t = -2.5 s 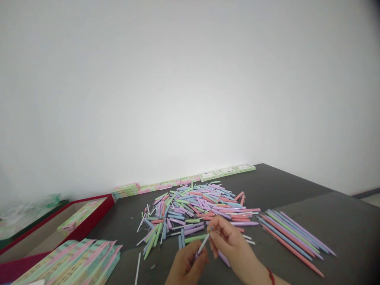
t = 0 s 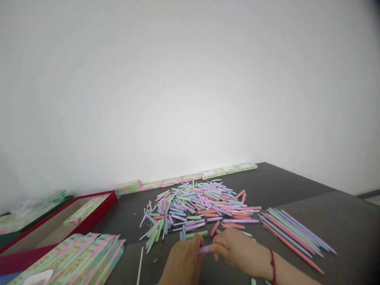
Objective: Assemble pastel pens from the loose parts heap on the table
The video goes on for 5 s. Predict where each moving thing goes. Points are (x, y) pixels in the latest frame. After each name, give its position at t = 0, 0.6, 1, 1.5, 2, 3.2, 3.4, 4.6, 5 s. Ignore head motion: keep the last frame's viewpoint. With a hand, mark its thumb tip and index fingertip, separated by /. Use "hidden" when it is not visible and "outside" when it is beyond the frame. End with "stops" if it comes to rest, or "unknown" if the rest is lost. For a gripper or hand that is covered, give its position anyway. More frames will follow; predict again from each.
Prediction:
purple pen barrel: (200, 251) (200, 250) (200, 250) (200, 251) (200, 251) (204, 257) (204, 255) (202, 253) (199, 259)
purple pen tip section: (208, 249) (208, 248) (207, 248) (208, 250) (209, 249) (208, 258) (209, 256) (208, 252) (207, 257)
left hand: (199, 254)/(203, 253) (197, 254)/(201, 252) (196, 254)/(201, 252) (196, 255)/(205, 251) (197, 254)/(202, 255) (198, 255)/(201, 260) (198, 255)/(201, 260) (200, 259)/(204, 262) (200, 264)/(202, 264)
right hand: (210, 246)/(218, 260) (212, 246)/(220, 258) (211, 245)/(218, 258) (211, 248)/(216, 262) (212, 252)/(217, 259) (208, 255)/(210, 272) (208, 256)/(208, 266) (209, 254)/(219, 265) (210, 255)/(216, 270)

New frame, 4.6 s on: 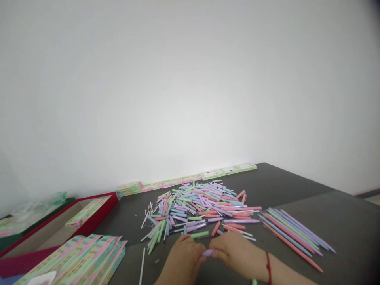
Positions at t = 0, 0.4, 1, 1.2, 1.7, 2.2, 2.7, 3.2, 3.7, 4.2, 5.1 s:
purple pen barrel: (204, 253) (200, 259) (196, 241) (189, 233) (180, 244) (179, 247) (179, 244) (182, 233) (181, 236) (189, 240) (193, 243)
purple pen tip section: (210, 253) (208, 257) (214, 250) (211, 254) (202, 281) (202, 283) (202, 281) (201, 260) (204, 271) (199, 248) (196, 259)
left hand: (201, 259)/(205, 263) (201, 264)/(204, 264) (188, 240)/(194, 223) (183, 226)/(183, 217) (174, 223)/(179, 245) (173, 222)/(175, 250) (175, 222)/(178, 243) (176, 218)/(179, 218) (177, 220)/(180, 224) (188, 234)/(189, 227) (197, 237)/(197, 233)
right hand: (210, 254)/(220, 265) (211, 255)/(217, 270) (208, 243)/(208, 262) (206, 245)/(202, 265) (196, 271)/outside (197, 278)/outside (195, 275)/outside (196, 258)/(198, 271) (196, 253)/(190, 280) (200, 254)/(190, 251) (191, 265)/(189, 262)

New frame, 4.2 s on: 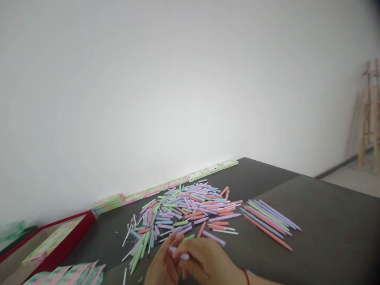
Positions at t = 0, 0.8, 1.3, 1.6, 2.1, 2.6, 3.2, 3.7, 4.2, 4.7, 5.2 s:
purple pen barrel: (173, 250) (176, 252) (189, 247) (192, 253) (193, 257) (193, 265) (195, 267) (193, 264) (193, 259) (197, 267) (196, 267)
purple pen tip section: (183, 256) (181, 269) (194, 231) (196, 238) (198, 254) (199, 262) (203, 266) (200, 260) (203, 250) (207, 259) (206, 261)
left hand: (173, 243)/(174, 235) (181, 245)/(182, 240) (184, 254)/(191, 249) (193, 252)/(198, 261) (190, 263)/(191, 260) (195, 266)/(195, 275) (197, 272)/(195, 274) (195, 269)/(194, 270) (192, 265)/(193, 267) (197, 271)/(197, 276) (197, 271)/(196, 274)
right hand: (181, 263)/(172, 263) (174, 277)/(172, 274) (193, 223)/(191, 233) (195, 231)/(194, 243) (200, 256)/(203, 259) (198, 267)/(204, 266) (202, 259)/(208, 277) (201, 258)/(208, 262) (206, 254)/(205, 255) (206, 262)/(207, 260) (202, 265)/(208, 266)

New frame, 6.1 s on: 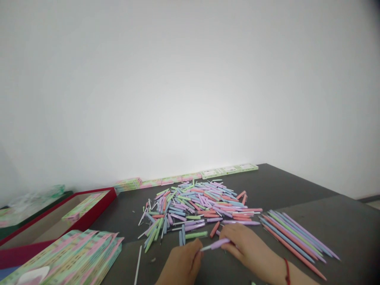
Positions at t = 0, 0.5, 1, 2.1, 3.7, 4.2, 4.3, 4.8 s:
purple pen barrel: (199, 251) (202, 251) (192, 243) stops
purple pen tip section: (220, 243) (223, 246) (230, 243) hidden (204, 242) stops
white pen refill: (206, 248) (207, 249) (201, 235) (201, 232) stops
left hand: (200, 253)/(201, 262) (202, 252)/(201, 264) (194, 242)/(191, 255) (194, 240)/(195, 255) stops

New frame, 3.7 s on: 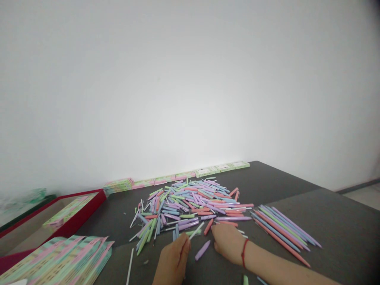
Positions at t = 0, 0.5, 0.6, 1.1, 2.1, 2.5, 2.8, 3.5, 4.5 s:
purple pen tip section: (202, 250) (202, 250) (202, 250) (202, 250) (202, 250) (202, 250) (202, 250) (197, 243) (199, 230)
white pen refill: (195, 231) (196, 231) (196, 231) (196, 231) (194, 238) (195, 241) (189, 238) stops
left hand: (188, 241)/(188, 255) (189, 242)/(188, 255) (189, 241)/(188, 256) (189, 241)/(190, 256) (190, 246)/(194, 249) (193, 247)/(197, 252) (188, 241)/(191, 252) stops
right hand: (218, 242)/(213, 238) (212, 205)/(214, 215) (210, 208)/(211, 217) (208, 209)/(208, 219) (202, 222)/(204, 228) (197, 234)/(200, 239) (202, 230)/(197, 229) (205, 242)/(202, 242) (210, 223)/(210, 227)

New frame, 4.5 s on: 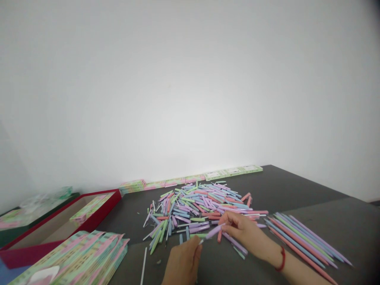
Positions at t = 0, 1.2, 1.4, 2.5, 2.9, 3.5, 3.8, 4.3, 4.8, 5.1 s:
purple pen barrel: (198, 245) (203, 254) (204, 256) (204, 257) (187, 229) (177, 243) (178, 243) (194, 234) (276, 239) (274, 237)
purple pen tip section: (215, 231) (214, 249) (211, 252) (214, 252) (208, 235) (201, 264) (202, 269) (208, 250) (294, 257) (291, 250)
left hand: (197, 245)/(200, 254) (204, 257)/(207, 256) (205, 258)/(207, 256) (203, 259)/(206, 252) (189, 229)/(184, 216) (172, 223)/(174, 233) (174, 221)/(177, 232) (178, 224)/(190, 223) (165, 225)/(171, 217) (166, 225)/(171, 218)
right hand: (222, 227)/(222, 231) (215, 250)/(215, 252) (212, 245)/(221, 264) (214, 254)/(217, 257) (213, 237)/(214, 255) (204, 256)/(197, 283) (204, 261)/outside (216, 263)/(219, 274) (306, 264)/(291, 256) (298, 254)/(288, 247)

